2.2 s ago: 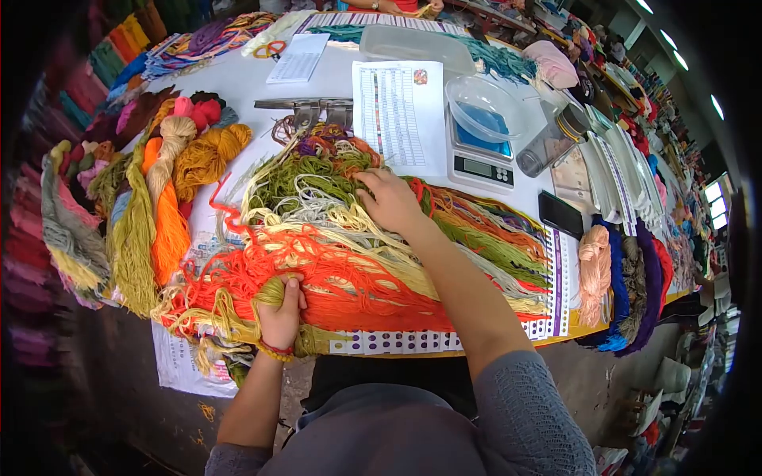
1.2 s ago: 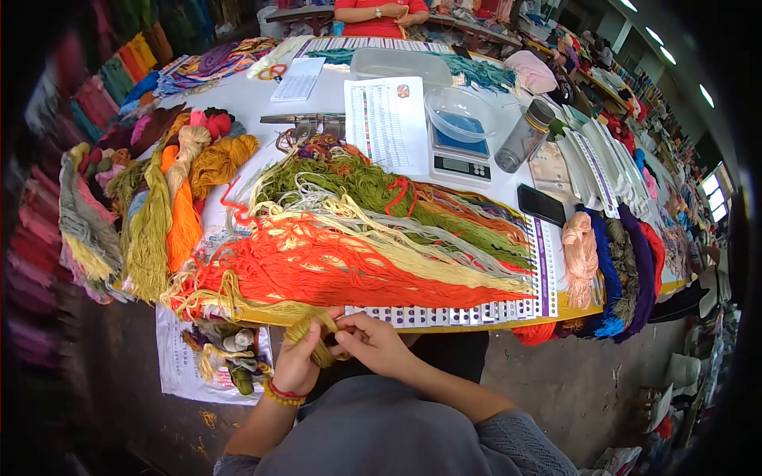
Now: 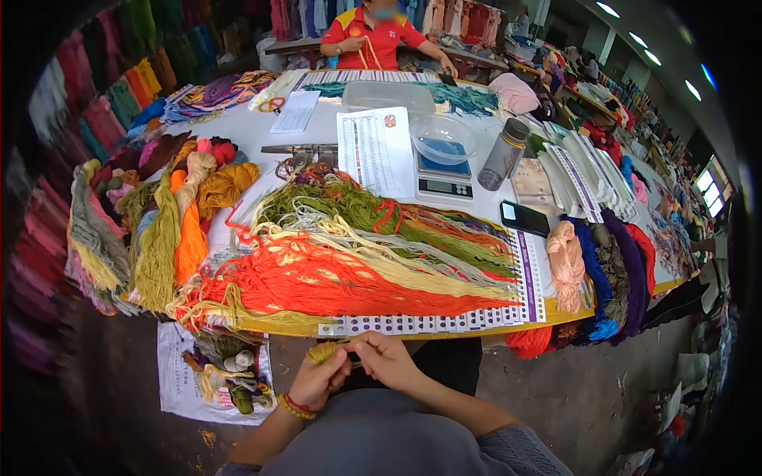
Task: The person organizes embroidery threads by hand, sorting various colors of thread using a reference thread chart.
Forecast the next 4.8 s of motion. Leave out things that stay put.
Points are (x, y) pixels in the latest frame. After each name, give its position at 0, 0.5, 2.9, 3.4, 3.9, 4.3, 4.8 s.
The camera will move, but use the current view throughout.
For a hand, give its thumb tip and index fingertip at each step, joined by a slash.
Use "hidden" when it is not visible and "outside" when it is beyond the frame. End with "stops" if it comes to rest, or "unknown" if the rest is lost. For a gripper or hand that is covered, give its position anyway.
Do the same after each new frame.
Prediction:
olive-green thread bundle: (321, 352) (313, 350) hidden hidden hidden (303, 347) (303, 358)
right hand: (356, 344)/(347, 350) (350, 358)/(349, 355) unknown

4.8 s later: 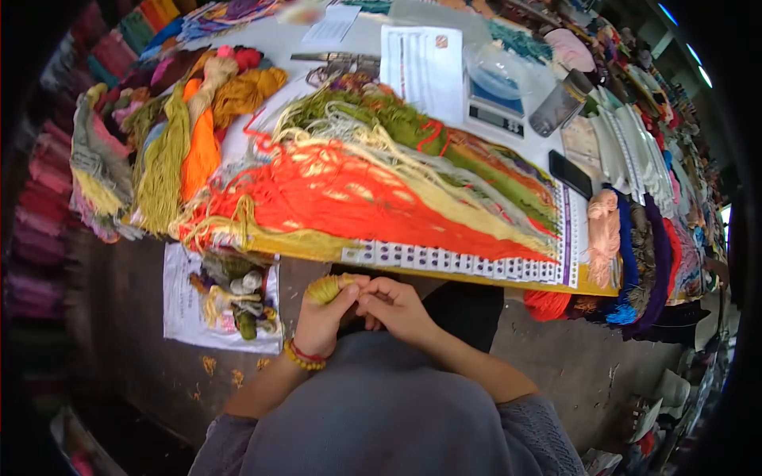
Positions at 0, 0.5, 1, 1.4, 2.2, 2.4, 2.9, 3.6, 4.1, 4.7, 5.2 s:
olive-green thread bundle: (324, 289) (289, 253) (315, 164) (325, 178) (326, 179) (325, 179) (326, 179) (327, 178) (259, 207) (312, 258) (301, 258)
left hand: (354, 287)/(363, 281) (307, 245)/(320, 244) (340, 158)/(350, 163) (348, 173)/(352, 174) (351, 174)/(353, 174) (350, 173)/(352, 173) (350, 172)/(352, 173) (350, 173)/(353, 173) (277, 195)/(292, 193) (333, 260)/(347, 239) (327, 253)/(340, 247)
right hand: (361, 296)/(357, 298) (392, 273)/(394, 265) (417, 160)/(418, 154) (413, 92)/(413, 84) (399, 86)/(395, 70) (399, 86)/(393, 67) (420, 88)/(420, 76) (400, 152)/(397, 134) (392, 225)/(390, 209) (337, 263)/(333, 265) (341, 260)/(336, 269)

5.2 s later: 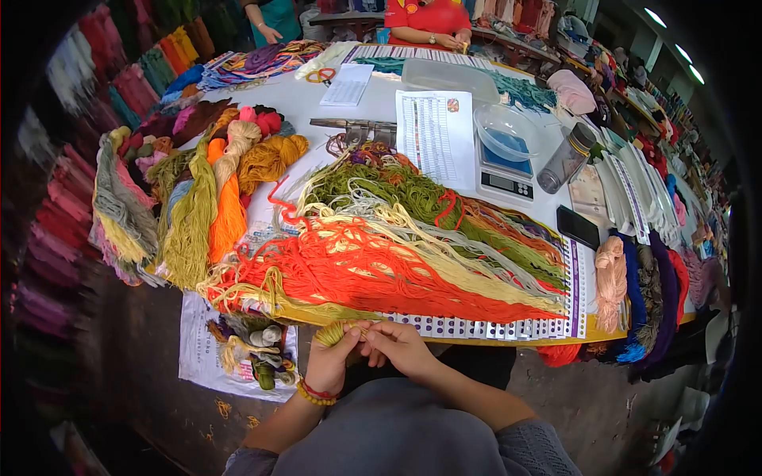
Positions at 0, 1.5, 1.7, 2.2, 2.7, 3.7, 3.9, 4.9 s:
olive-green thread bundle: (331, 333) (332, 336) (309, 322) (320, 314) (349, 312) (356, 313) (356, 312) (357, 327)
left hand: (355, 330)/(367, 325) (353, 329)/(365, 327) (323, 313)/(336, 310) (339, 309)/(349, 307) (371, 315)/(371, 300) (381, 317)/(377, 295) (379, 317)/(375, 295) (375, 325)/(391, 325)
right hand: (368, 335)/(363, 342) (366, 344)/(361, 345) (368, 353)/(366, 344) (401, 351)/(402, 329) (404, 350)/(400, 327) (413, 349)/(413, 328) (410, 345)/(410, 323) (409, 340)/(409, 322)

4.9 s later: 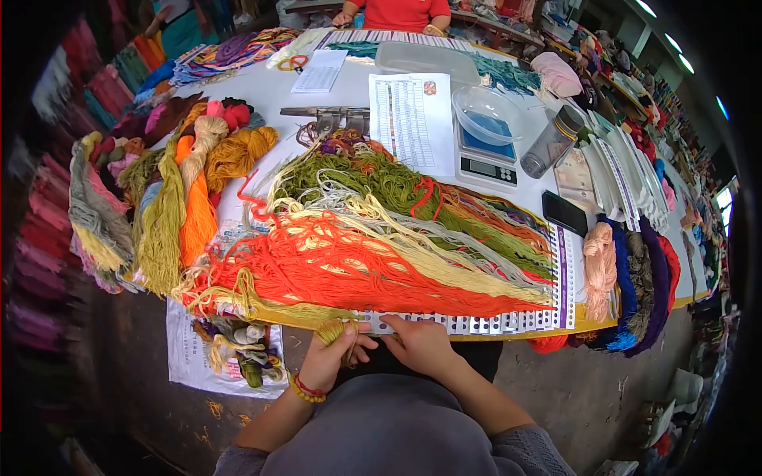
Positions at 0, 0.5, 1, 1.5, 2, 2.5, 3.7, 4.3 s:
olive-green thread bundle: (331, 330) (333, 336) (333, 335) (336, 341) (342, 346) (343, 346) (342, 353) (344, 353)
left hand: (349, 327)/(366, 327) (340, 330)/(366, 322) (359, 332)/(374, 326) (364, 339)/(375, 333) (370, 346)/(379, 340) (368, 343)/(381, 339) (371, 354)/(380, 347) (374, 354)/(383, 349)
right hand: (388, 340)/(387, 321) (373, 344)/(373, 333) (373, 341)/(365, 344) (381, 350)/(375, 350) (385, 352)/(380, 352) (390, 350)/(383, 350) (386, 356)/(382, 355) (384, 358)/(382, 354)

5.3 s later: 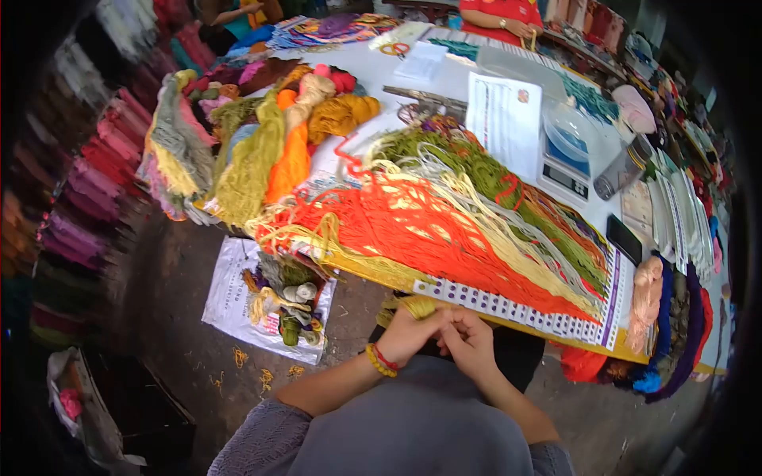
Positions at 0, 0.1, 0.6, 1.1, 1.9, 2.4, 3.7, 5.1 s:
olive-green thread bundle: (418, 306) (416, 303) (414, 303) (415, 305) (414, 303) (418, 306) (302, 318) (429, 278)
thin olive-green thread strand: hidden hidden hidden hidden hidden hidden (647, 323) (549, 299)
left hand: (445, 310)/(452, 312) (443, 308)/(452, 308) (438, 301)/(449, 302) (442, 310)/(451, 305) (435, 305)/(448, 303) (436, 302)/(455, 303) (275, 286)/(277, 296) (452, 290)/(457, 287)
right hand: (444, 324)/(442, 320) (445, 324)/(441, 318) (451, 319)/(443, 315) (450, 318)/(444, 315) (448, 321)/(443, 318) (438, 324)/(436, 323) (703, 268)/(698, 270) (456, 291)/(467, 286)

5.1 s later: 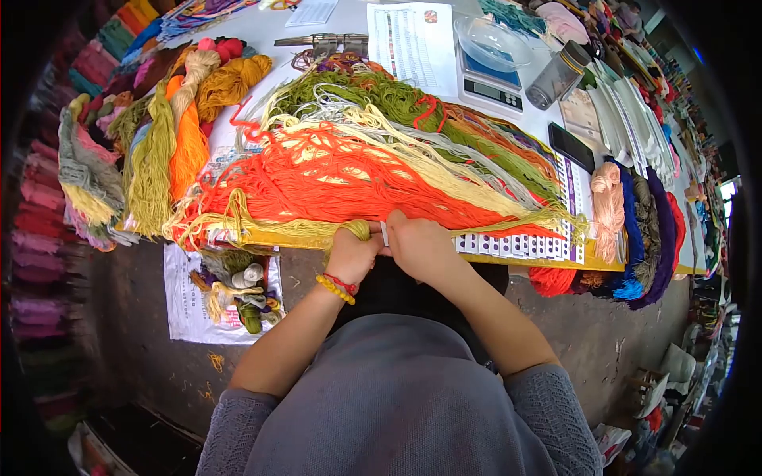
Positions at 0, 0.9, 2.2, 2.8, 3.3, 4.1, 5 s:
olive-green thread bundle: (355, 230) (322, 226) (250, 243) (375, 277) (370, 275) (372, 269) (367, 259)
thin olive-green thread strand: (500, 224) (484, 224) (294, 231) stops
left hand: (384, 237)/(390, 231) (358, 228)/(357, 232) (251, 220)/(270, 220) (377, 246)/(413, 247) (362, 243)/(398, 245) (390, 280)/(405, 267) (397, 259)/(407, 253)
right hand: (389, 236)/(400, 228) (399, 242)/(406, 230) (394, 226)/(400, 225) (394, 280)/(392, 279) (407, 277)/(403, 276) (444, 255)/(417, 252) (413, 273)/(405, 272)

